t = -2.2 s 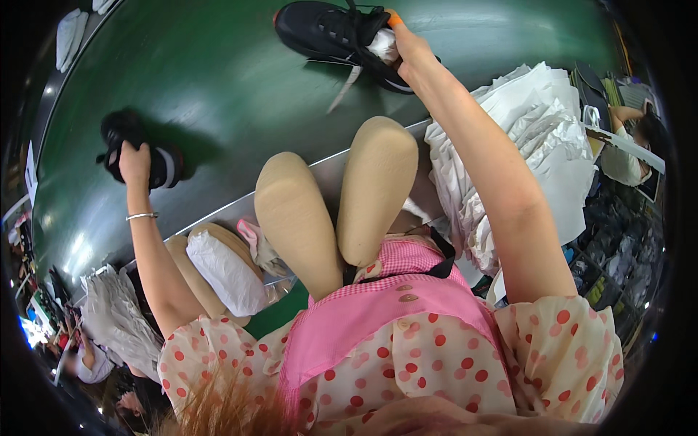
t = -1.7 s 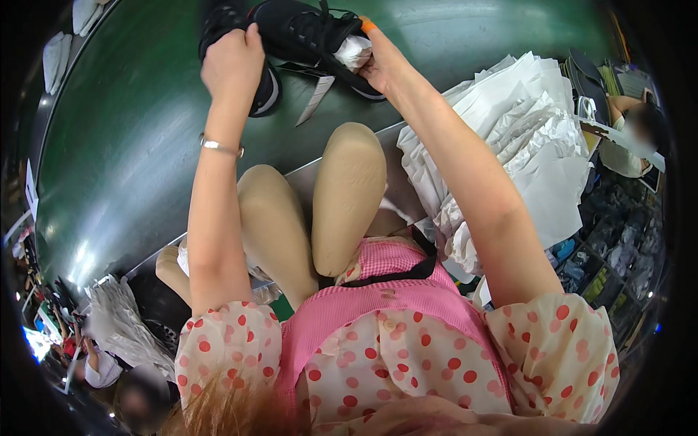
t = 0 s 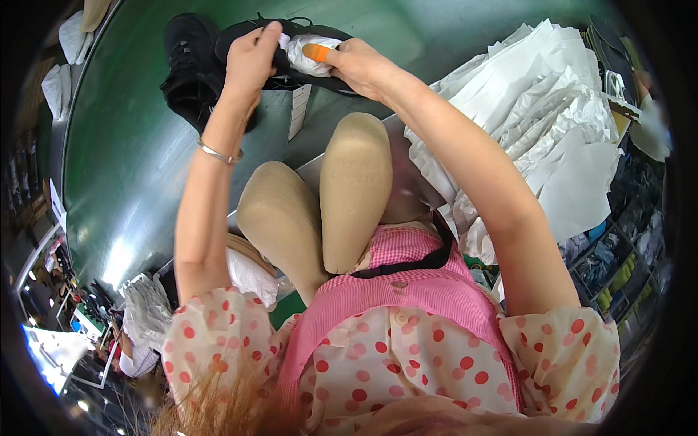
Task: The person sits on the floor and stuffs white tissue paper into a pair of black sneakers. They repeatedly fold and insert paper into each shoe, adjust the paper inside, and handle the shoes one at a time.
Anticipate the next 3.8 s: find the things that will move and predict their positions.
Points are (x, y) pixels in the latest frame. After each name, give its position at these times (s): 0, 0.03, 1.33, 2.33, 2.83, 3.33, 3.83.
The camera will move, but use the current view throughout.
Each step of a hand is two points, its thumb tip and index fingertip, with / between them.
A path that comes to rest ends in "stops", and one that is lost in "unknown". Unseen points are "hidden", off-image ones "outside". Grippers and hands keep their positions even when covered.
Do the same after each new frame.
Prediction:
black sneaker with tag and paper stuffing: (286, 54) (284, 54) (298, 36) (295, 40) (284, 35) (272, 48) (276, 54)
left hand: (276, 26)/(281, 41) (271, 26)/(280, 41) (296, 55)/(272, 40) (294, 51)/(269, 42) (279, 58)/(245, 47) (292, 38)/(236, 23) (273, 51)/(243, 37)
right hand: (306, 55)/(309, 60) (308, 54)/(310, 59) (305, 45)/outside (303, 56)/(320, 37) (299, 57)/(311, 29) (263, 19)/(268, 7) (257, 45)/(265, 36)

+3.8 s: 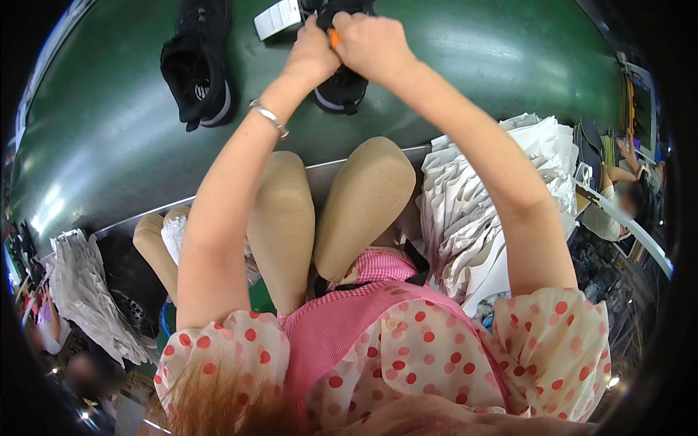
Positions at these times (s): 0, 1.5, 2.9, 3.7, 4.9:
black sneaker with tag and paper stuffing: (342, 52) (351, 44) (375, 82) (351, 88) (410, 95)
left hand: (340, 47)/(316, 20) (325, 2)/outside (362, 49)/(363, 56) (349, 60)/(345, 58) (375, 47)/(381, 53)
right hand: (339, 35)/(348, 31) (407, 34)/(401, 30) (569, 57)/(558, 40) (385, 53)/(377, 54) (407, 85)/(421, 46)

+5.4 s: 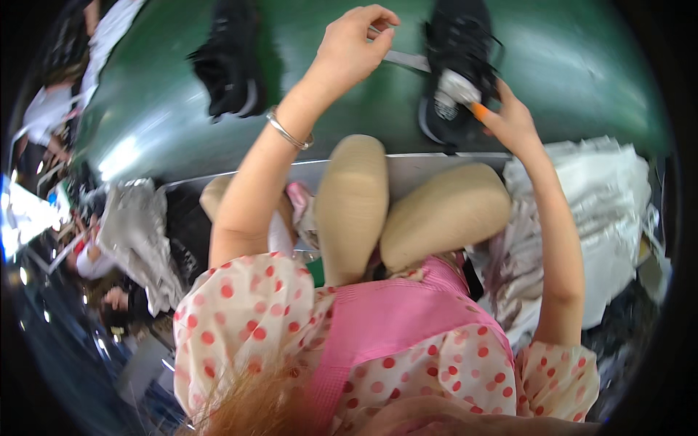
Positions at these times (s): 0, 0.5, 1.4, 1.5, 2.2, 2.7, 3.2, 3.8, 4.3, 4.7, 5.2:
black sneaker with tag and paper stuffing: (458, 68) (461, 60) (488, 87) (485, 88) (481, 88) (475, 89) (464, 90) (464, 96) (461, 96) stops
empty black sneaker: (229, 60) (257, 44) (428, 20) stops
left hand: (397, 36)/(396, 27) (289, 59)/(281, 63) (468, 78)/(476, 66) (460, 77)/(467, 67) (468, 70)/(466, 68) (462, 89)/(452, 83) (455, 66)/(450, 63) (443, 40)/(441, 51) (454, 81)/(448, 73) (441, 72)/(439, 77) (427, 43)/(419, 61)
right hand: (475, 105)/(492, 76) (478, 102)/(482, 85) (520, 120)/(520, 104) (522, 128)/(520, 114) (532, 76)/(521, 67) (501, 124)/(497, 76) (475, 111)/(485, 81) (472, 110)/(481, 82) (472, 110)/(476, 85) (471, 111)/(476, 88) (473, 113)/(476, 94)

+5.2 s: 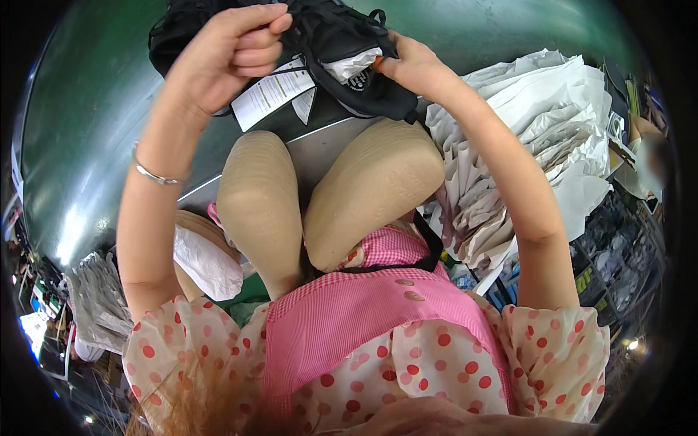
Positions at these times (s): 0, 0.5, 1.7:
black sneaker with tag and paper stuffing: (344, 52) (342, 52) (319, 57)
left hand: (276, 4)/(270, 32) (324, 37)/(319, 26) (317, 8)/(309, 9)

